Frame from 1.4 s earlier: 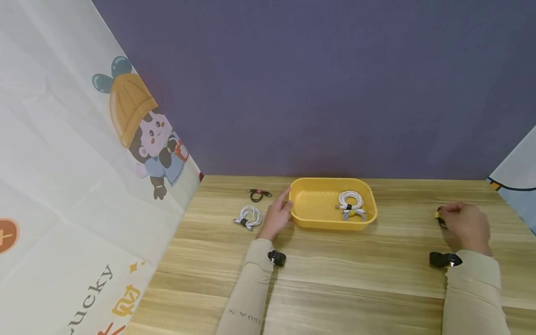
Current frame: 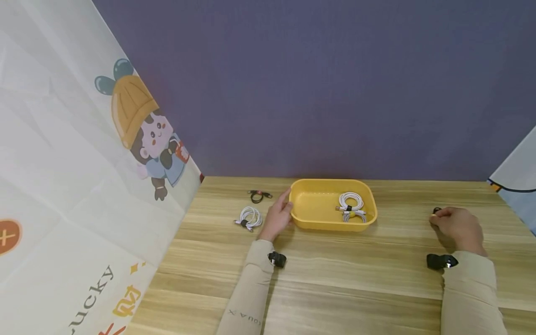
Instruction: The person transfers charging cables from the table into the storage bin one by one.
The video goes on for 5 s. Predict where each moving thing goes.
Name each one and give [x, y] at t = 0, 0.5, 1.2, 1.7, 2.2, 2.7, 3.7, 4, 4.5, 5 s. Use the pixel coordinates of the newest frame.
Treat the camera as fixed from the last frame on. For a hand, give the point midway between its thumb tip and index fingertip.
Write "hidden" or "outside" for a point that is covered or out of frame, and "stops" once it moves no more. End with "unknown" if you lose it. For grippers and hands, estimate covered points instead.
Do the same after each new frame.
black cable with yellow tie: [438, 214] [435, 211] [429, 207] [425, 205] [420, 202] [412, 200] [401, 197] [396, 196] [387, 194] [370, 194]
right hand: [442, 221] [439, 217] [432, 213] [428, 211] [422, 208] [414, 205] [400, 201] [396, 201] [386, 199] [371, 200]

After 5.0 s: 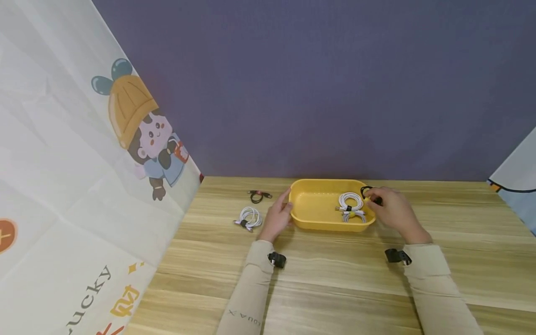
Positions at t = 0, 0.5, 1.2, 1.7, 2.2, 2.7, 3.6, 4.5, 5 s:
black cable with yellow tie: [369, 195] [357, 198] [344, 202] [338, 204] [332, 206] [326, 210] [326, 215] stops
right hand: [370, 200] [357, 204] [343, 209] [337, 212] [331, 213] [327, 216] [326, 221] [372, 189] [375, 197]

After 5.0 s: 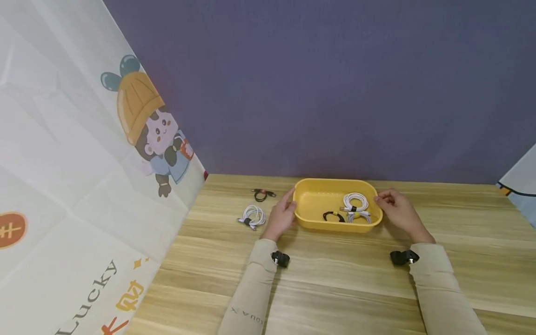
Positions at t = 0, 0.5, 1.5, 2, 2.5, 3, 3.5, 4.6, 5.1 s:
left hand: [298, 195] [298, 194] [295, 191] [273, 186] [255, 189] [251, 201] [251, 207] [254, 214] [254, 214]

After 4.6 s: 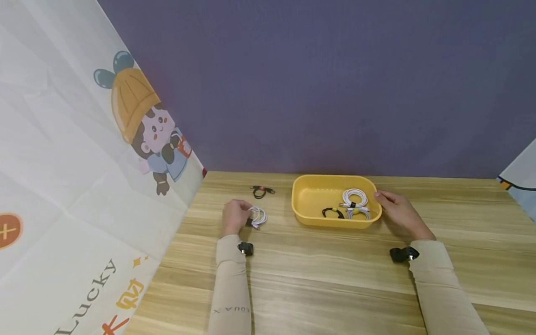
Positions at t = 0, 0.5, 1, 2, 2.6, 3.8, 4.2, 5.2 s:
coiled white cable: [255, 217] [256, 217] [258, 217] [258, 212] [263, 208] [266, 198] [268, 195] [276, 192]
left hand: [253, 211] [253, 211] [253, 213] [253, 209] [257, 203] [260, 192] [261, 190] [268, 187]

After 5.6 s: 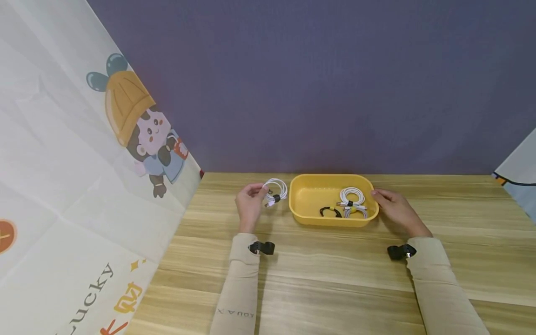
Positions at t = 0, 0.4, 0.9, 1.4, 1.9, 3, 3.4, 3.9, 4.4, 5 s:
coiled white cable: [276, 191] [279, 191] [283, 191] [291, 193] [297, 196] [303, 197] [307, 196] [312, 194] stops
left hand: [268, 186] [271, 186] [276, 186] [284, 188] [291, 190] [298, 189] [304, 187] [311, 185] stops

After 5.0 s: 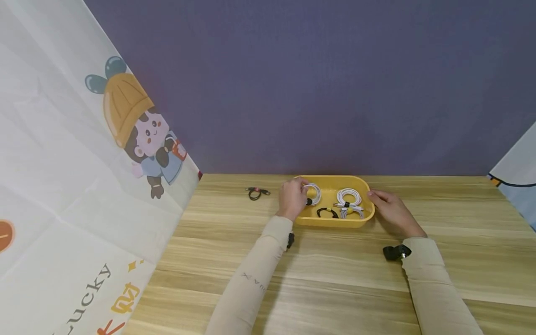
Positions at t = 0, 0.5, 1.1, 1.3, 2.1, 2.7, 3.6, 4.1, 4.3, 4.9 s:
left hand: [311, 185] [307, 188] [305, 193] [305, 193] [307, 188] [293, 180] [264, 192] [260, 194] [260, 197] [261, 200]

